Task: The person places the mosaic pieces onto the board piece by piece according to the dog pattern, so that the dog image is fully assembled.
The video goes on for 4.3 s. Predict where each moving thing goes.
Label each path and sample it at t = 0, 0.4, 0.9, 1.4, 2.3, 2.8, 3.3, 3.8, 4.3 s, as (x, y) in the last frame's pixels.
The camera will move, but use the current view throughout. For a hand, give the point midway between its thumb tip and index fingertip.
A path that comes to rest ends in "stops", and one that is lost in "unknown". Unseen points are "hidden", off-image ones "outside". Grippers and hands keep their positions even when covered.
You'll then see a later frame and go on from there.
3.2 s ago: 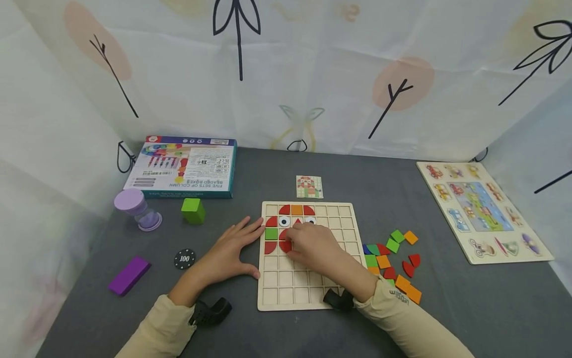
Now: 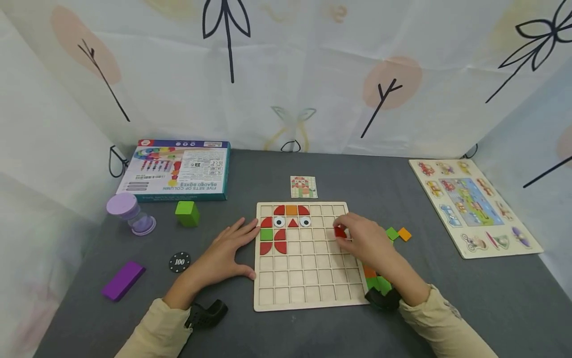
red quarter-circle tile: (340, 232) (307, 234) stops
red quarter-circle tile: (402, 266) (402, 266) (402, 266) (402, 264) (402, 262) (395, 256) (315, 246) (307, 247) (307, 246)
right hand: (332, 235) (299, 234) (302, 235) (370, 242) (396, 266) (385, 260) (310, 251) (300, 250) (327, 241)

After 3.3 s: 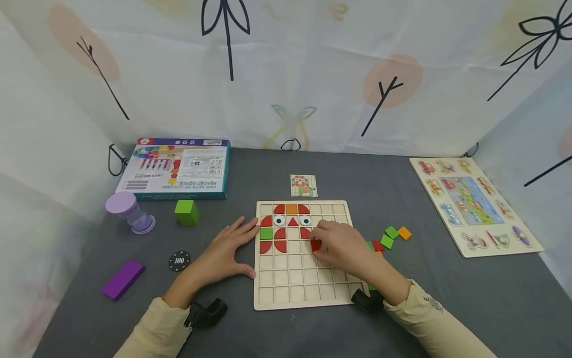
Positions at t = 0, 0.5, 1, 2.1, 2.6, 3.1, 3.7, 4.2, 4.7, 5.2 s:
orange square tile: (404, 233) (404, 233) (404, 233) (381, 223) (299, 244) (294, 246) stops
light green square tile: (391, 232) (391, 232) (391, 232) (391, 232) (391, 232) (391, 232) (390, 231) (390, 231) (376, 227) (299, 257)
right hand: (310, 250) (299, 249) (327, 239) (374, 228) (294, 248) (290, 249) (371, 243) (385, 231) (368, 226) (291, 260)

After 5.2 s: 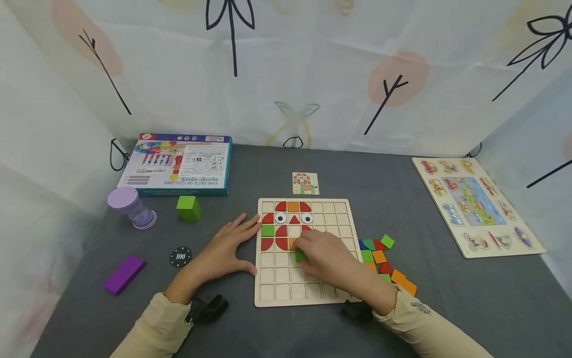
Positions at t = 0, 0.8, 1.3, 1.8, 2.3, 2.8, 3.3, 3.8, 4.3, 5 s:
light green square tile: (387, 241) (387, 240) (388, 240) (343, 245) (298, 272) stops
light green square tile: (385, 277) (385, 277) (385, 277) (385, 277) (385, 277) (385, 277) (385, 277) (385, 277) (386, 280) (326, 286)
right hand: (293, 258) (334, 243) (385, 245) (341, 249) (296, 276) (316, 265) (382, 265) (380, 282) (379, 283) (321, 290)

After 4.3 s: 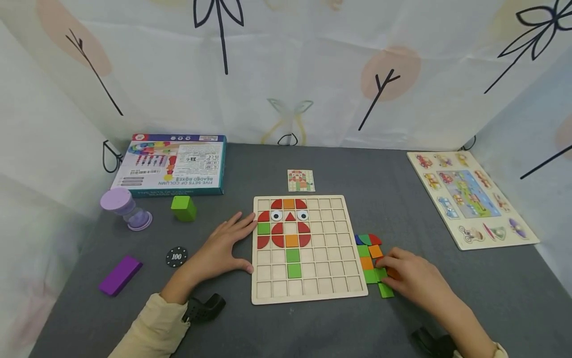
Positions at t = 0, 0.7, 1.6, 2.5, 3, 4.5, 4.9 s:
light green square tile: (382, 274) (322, 283) (295, 287) stops
orange square tile: (375, 252) (375, 252) (375, 252) (375, 251) (376, 253) (307, 254) (307, 254)
right hand: (375, 279) (317, 286) (290, 292) (367, 255) (368, 257) (298, 258) (332, 255)

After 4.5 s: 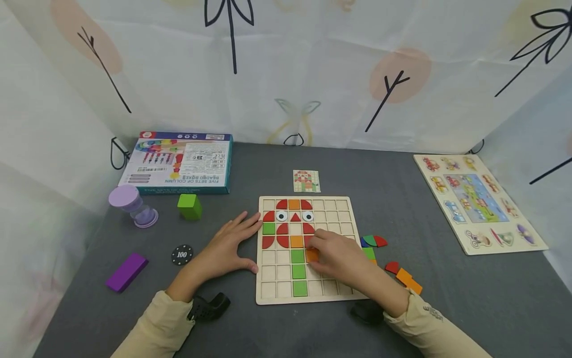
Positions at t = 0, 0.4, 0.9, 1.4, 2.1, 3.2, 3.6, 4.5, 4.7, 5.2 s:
orange square tile: hidden hidden (371, 266) (370, 265) (371, 264) (316, 272) stops
orange square tile: (404, 276) (404, 276) (404, 276) (404, 276) (404, 276) (404, 276) (404, 276) (404, 275) (405, 274) (348, 256)
right hand: (302, 259) (337, 256) (369, 270) (364, 267) (366, 268) (309, 276) (306, 276) (396, 282) (397, 279) (342, 260)

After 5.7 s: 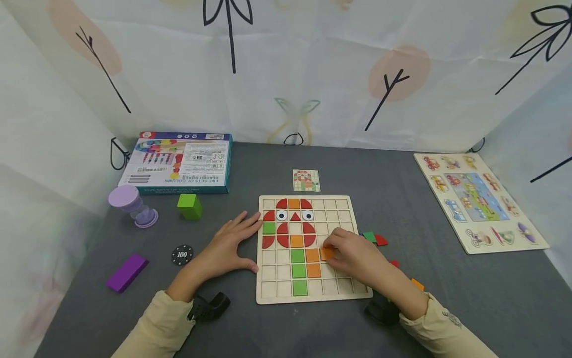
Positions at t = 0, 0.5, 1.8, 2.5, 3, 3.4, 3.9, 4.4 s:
orange square tile: (417, 284) (417, 284) (363, 263) (329, 270) stops
right hand: (321, 257) (321, 259) (356, 269) (320, 274) (364, 240) (369, 238) (359, 228) (356, 223)

